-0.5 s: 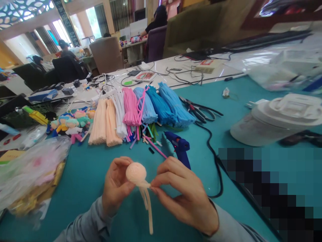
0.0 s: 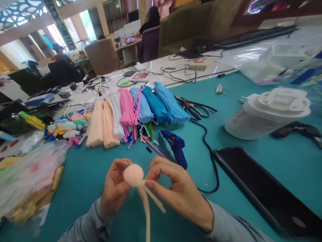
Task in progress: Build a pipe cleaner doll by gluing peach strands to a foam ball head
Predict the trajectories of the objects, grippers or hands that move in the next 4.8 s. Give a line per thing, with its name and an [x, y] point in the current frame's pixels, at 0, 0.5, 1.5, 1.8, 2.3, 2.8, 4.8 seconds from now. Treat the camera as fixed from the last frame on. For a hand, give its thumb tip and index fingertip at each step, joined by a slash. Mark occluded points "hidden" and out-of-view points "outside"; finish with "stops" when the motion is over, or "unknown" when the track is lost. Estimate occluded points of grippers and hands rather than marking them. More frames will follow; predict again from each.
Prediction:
peach pipe cleaner doll: [138, 185] [140, 184] [138, 184] [135, 182] [137, 181] [138, 181] [121, 171]
left hand: [129, 182]/[125, 166] [130, 180]/[128, 167] [139, 185]/[133, 167] [133, 179]/[131, 163] [132, 176]/[131, 163] [133, 175]/[131, 163] [117, 159]/[120, 156]
right hand: [146, 176]/[152, 185] [149, 175]/[154, 186] [144, 176]/[148, 186] [145, 178]/[144, 183] [143, 172]/[139, 168] [142, 172]/[140, 170] unknown

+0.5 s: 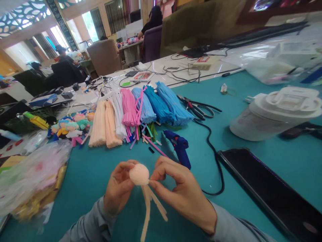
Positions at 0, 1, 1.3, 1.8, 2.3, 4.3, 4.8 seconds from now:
peach pipe cleaner doll: [143, 185] [141, 185] [138, 183] [140, 182] [140, 182] [124, 171] [123, 172]
left hand: [132, 181]/[131, 167] [142, 186]/[136, 167] [136, 179]/[133, 164] [135, 177]/[134, 164] [135, 176]/[134, 164] [119, 159]/[123, 156] [119, 161]/[121, 157]
right hand: [152, 176]/[157, 187] [147, 177]/[151, 187] [148, 179]/[147, 184] [146, 173]/[142, 169] [145, 173]/[143, 171] unknown

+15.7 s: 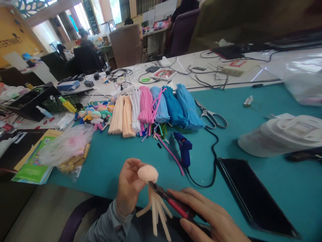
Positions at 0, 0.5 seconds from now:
left hand: [146, 178]/[138, 163] [145, 172]/[138, 159]

